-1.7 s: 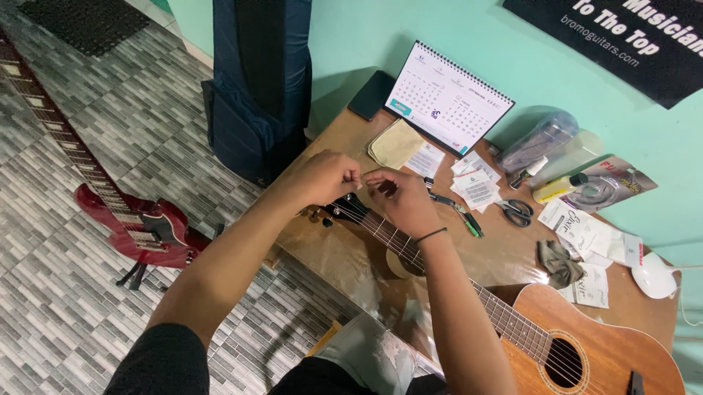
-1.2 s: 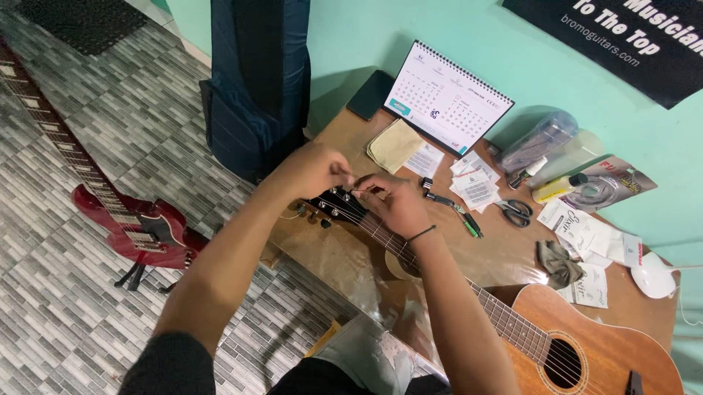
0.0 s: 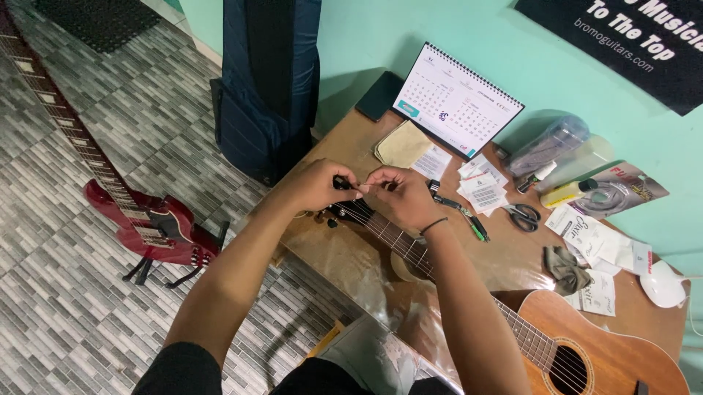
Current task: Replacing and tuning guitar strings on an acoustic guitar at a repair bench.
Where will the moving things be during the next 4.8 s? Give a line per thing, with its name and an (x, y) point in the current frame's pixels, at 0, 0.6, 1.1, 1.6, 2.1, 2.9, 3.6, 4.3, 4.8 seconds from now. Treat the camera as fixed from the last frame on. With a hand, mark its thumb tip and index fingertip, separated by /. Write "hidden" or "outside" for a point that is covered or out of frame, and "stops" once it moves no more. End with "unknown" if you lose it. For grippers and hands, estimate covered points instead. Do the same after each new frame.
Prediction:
left hand: (360, 195)/(358, 189) (357, 186)/(356, 187) (357, 185)/(355, 189) (358, 186)/(357, 188) (356, 185)/(355, 186) (359, 189)/(349, 191) stops
right hand: (365, 190)/(365, 186) (366, 166)/(361, 170) (356, 189)/(353, 197) (358, 201)/(354, 191) (365, 197)/(363, 198) (363, 198)/(360, 191) (357, 200)/(358, 198) (362, 197)/(358, 192) (366, 184)/(362, 197)

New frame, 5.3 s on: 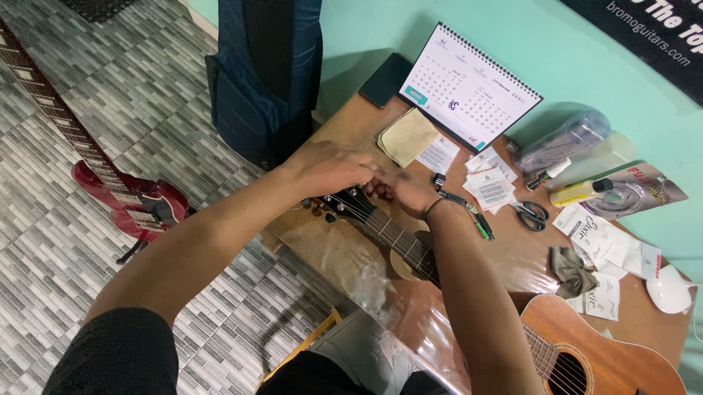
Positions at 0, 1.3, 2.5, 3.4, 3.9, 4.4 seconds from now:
left hand: (363, 177)/(350, 182) (369, 180)/(352, 178) (369, 181)/(348, 179) (365, 177)/(341, 176) (356, 176)/(337, 178) (347, 177)/(323, 178)
right hand: (370, 167)/(368, 187) (363, 177)/(358, 188) (361, 182)/(360, 192) (366, 164)/(368, 187) stops

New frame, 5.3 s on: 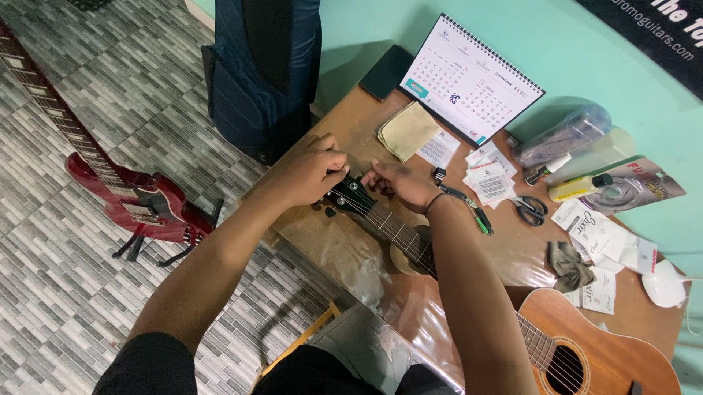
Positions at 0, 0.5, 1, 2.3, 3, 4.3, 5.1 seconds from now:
right hand: (372, 158)/(366, 178) (375, 153)/(359, 176) (368, 151)/(361, 180) (371, 158)/(362, 178) (365, 160)/(361, 176) (359, 179)/(354, 175) (352, 173)/(356, 186)

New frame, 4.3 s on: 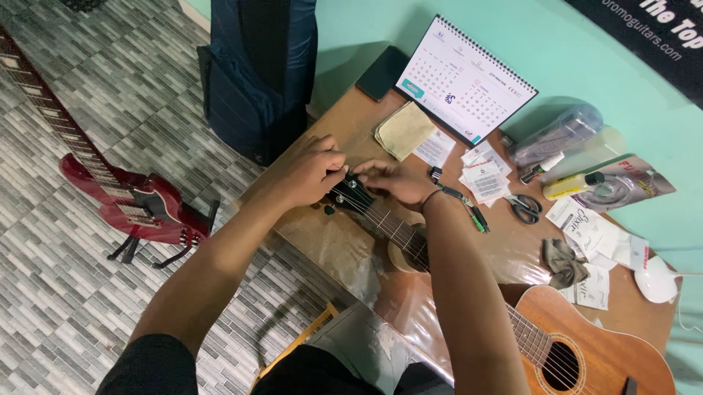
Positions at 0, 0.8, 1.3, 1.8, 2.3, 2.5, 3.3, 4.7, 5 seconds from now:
left hand: (346, 168)/(321, 174) (348, 171)/(322, 173) (348, 172)/(323, 172) (349, 171)/(325, 172) (353, 171)/(325, 172) (351, 169)/(325, 172) (352, 174)/(329, 173) (590, 378)/(578, 364) (605, 385)/(588, 370)
right hand: (358, 177)/(353, 174) (352, 172)/(355, 184) (361, 176)/(361, 182) (363, 184)/(355, 174) (378, 203)/(378, 202) (393, 210)/(388, 208) (425, 226)/(424, 229) outside outside

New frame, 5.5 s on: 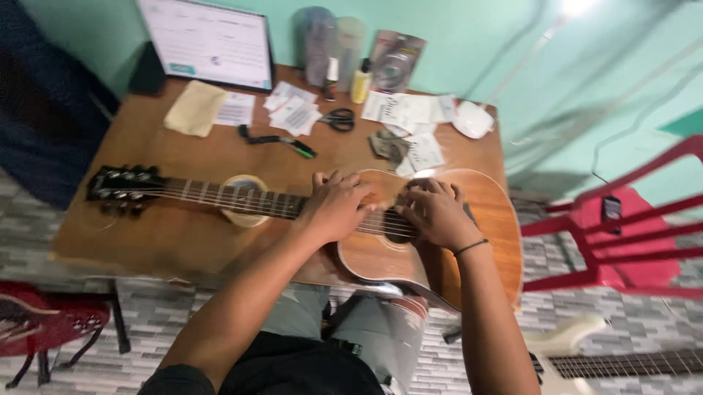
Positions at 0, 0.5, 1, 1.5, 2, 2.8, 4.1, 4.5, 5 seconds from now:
thin steel guitar string: hidden hidden (122, 177) (109, 174) (101, 172) (106, 166) (114, 170) stops
black guitar tuning peg: (154, 170) (154, 170) (154, 170) (153, 168) (159, 170) (159, 170) (164, 172) stops
left hand: (372, 207)/(372, 197) (88, 169)/(83, 166) (116, 181)/(110, 175) (100, 171)/(103, 179) (95, 168)/(93, 176) (99, 167)/(101, 173) (103, 171)/(110, 173) stops
right hand: (401, 211)/(409, 209) (269, 195)/(273, 189) (159, 175)/(164, 168) (140, 166)/(138, 174) (140, 173)/(142, 172) (144, 171)/(142, 171) (160, 174)/(150, 172) (148, 167)/(148, 173) (142, 164)/(150, 176)

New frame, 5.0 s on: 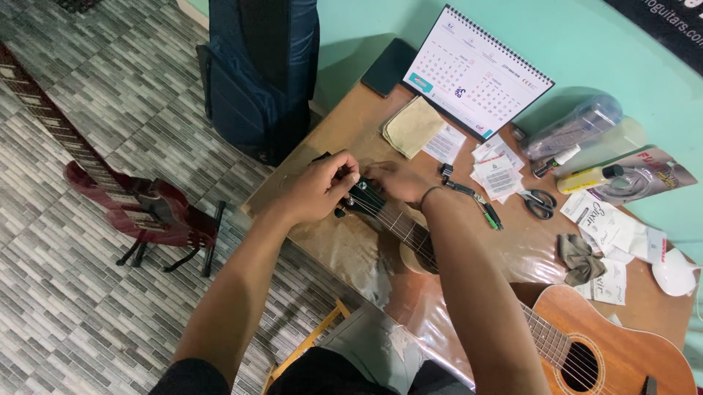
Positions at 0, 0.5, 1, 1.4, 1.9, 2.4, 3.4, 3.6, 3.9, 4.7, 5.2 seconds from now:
left hand: (352, 177)/(352, 181) (352, 175)/(352, 179) (352, 175)/(354, 177) (355, 168)/(354, 170) (357, 164)/(352, 165) (361, 166)/(353, 170) (359, 179)/(352, 183) (362, 179)/(362, 174) (409, 226)/(409, 218) (525, 332)/(545, 303) (559, 365)/(574, 336)
right hand: (363, 169)/(361, 180) (365, 171)/(361, 174) (368, 182)/(364, 178) (368, 177)/(368, 180) (368, 176)/(366, 178) (371, 186)/(367, 179) (373, 174)/(376, 190) (359, 169)/(363, 173) (425, 206)/(425, 201) (588, 333)/(586, 335) (627, 370)/(624, 374)

